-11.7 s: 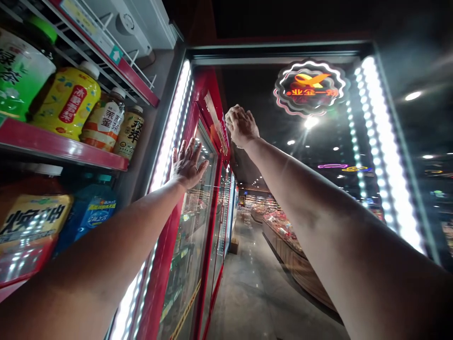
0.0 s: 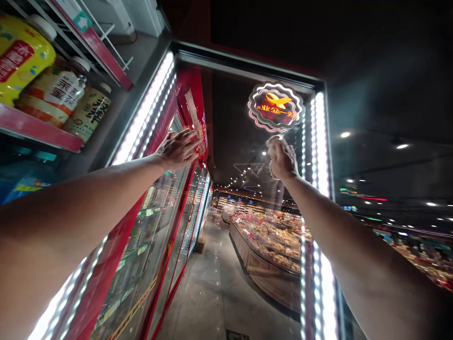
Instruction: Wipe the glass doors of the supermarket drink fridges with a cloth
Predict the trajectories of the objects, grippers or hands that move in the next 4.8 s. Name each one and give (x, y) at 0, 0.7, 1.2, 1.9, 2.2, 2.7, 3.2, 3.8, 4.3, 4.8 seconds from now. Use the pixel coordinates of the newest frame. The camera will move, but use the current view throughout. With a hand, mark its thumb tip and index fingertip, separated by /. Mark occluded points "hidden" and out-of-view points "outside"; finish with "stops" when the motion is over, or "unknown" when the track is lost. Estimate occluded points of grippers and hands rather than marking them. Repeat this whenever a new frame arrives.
crumpled pale cloth: (274, 144) (246, 137) (236, 127) (231, 123) (205, 115) (183, 110) (162, 111) (207, 120) (237, 128) (268, 139)
glass fridge door with LED strips and logo: (216, 255) (212, 248) (212, 243) (208, 237) (211, 237) (209, 235) (208, 236) (207, 244) (210, 245) (210, 254)
left hand: (196, 153)/(201, 141) (184, 143)/(184, 134) (181, 151)/(182, 134) (177, 159)/(179, 133) (177, 159)/(179, 135) (177, 161)/(175, 137) (176, 159)/(166, 137) (175, 159)/(166, 138) (173, 158)/(172, 139) (182, 157)/(175, 139)
right hand: (269, 151)/(263, 144) (246, 132)/(243, 125) (235, 126)/(233, 119) (226, 118)/(227, 112) (200, 115)/(198, 107) (176, 112)/(175, 106) (160, 122)/(154, 113) (203, 123)/(200, 114) (233, 129)/(230, 120) (262, 139)/(261, 130)

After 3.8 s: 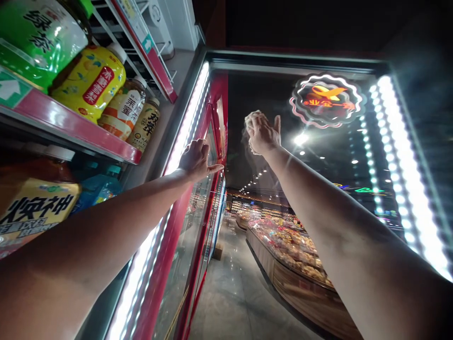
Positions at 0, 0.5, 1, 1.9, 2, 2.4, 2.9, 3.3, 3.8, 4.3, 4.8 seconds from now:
crumpled pale cloth: (253, 124) (287, 129) (324, 138) (379, 149) (389, 151) (380, 158) (306, 149) (257, 143) (210, 138) (202, 147) (251, 151)
glass fridge door with LED strips and logo: (269, 260) (271, 261) (274, 271) (281, 273) (281, 273) (285, 276) (276, 269) (272, 262) (265, 250) (268, 247) (274, 255)
left hand: (223, 165)/(211, 145) (220, 165)/(216, 146) (234, 164)/(220, 146) (233, 171)/(227, 149) (230, 171)/(226, 154) (236, 185)/(230, 159) (233, 194)/(228, 170) (224, 196)/(223, 175) (209, 194)/(210, 185) (205, 193)/(211, 187) (216, 196)/(217, 177)
right hand: (249, 127)/(244, 118) (282, 131)/(277, 121) (317, 139)/(313, 129) unknown

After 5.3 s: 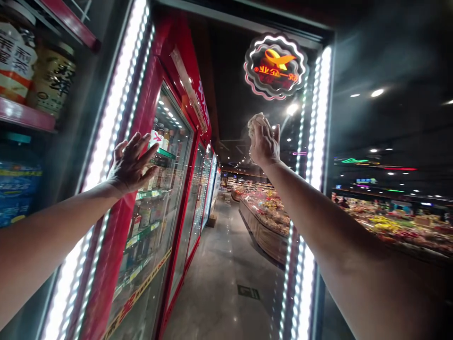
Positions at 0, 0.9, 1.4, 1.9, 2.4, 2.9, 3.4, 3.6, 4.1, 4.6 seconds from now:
crumpled pale cloth: (258, 127) (315, 152) (306, 159) (282, 153) (238, 142) (173, 133) (129, 134) (147, 134) (180, 143) (221, 149)
glass fridge door with LED strips and logo: (202, 217) (207, 227) (196, 225) (194, 223) (197, 224) (190, 221) (199, 216) (205, 215) (216, 220) (231, 218)
left hand: (157, 166)/(158, 145) (160, 168)/(159, 142) (158, 168)/(160, 144) (157, 168)/(156, 149) (158, 170)/(153, 153) (146, 170)/(137, 141) (128, 164)/(109, 131) (133, 164)/(115, 131) (163, 172)/(161, 148) (197, 184)/(198, 157)
right hand: (255, 138)/(251, 121) (312, 162)/(305, 150) (299, 165)/(299, 152) (273, 158)/(273, 146) (229, 150)/(229, 136) (164, 142)/(165, 130) (122, 153)/(118, 141) (137, 149)/(133, 137) (173, 159)/(167, 146) (213, 168)/(206, 153)

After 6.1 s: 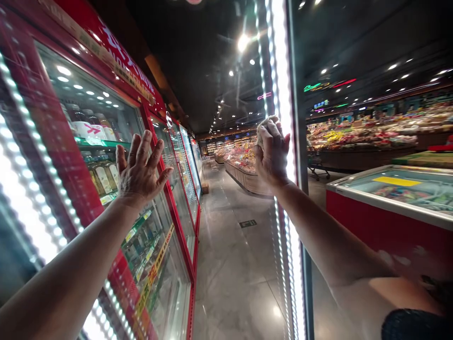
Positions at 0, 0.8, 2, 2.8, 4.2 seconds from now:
crumpled pale cloth: (268, 130) (213, 142) (78, 191) (79, 186) (160, 169)
glass fridge door with LED strips and logo: (195, 194) (193, 198) (187, 202) (185, 206) (215, 191)
left hand: (173, 169)/(163, 140) (138, 196)/(126, 172) (110, 234)/(78, 214) (115, 234)/(40, 217) (145, 224)/(87, 205)
right hand: (257, 146)/(256, 125) (200, 162)/(202, 142) (73, 217)/(51, 204) (92, 204)/(74, 208) (167, 185)/(154, 182)

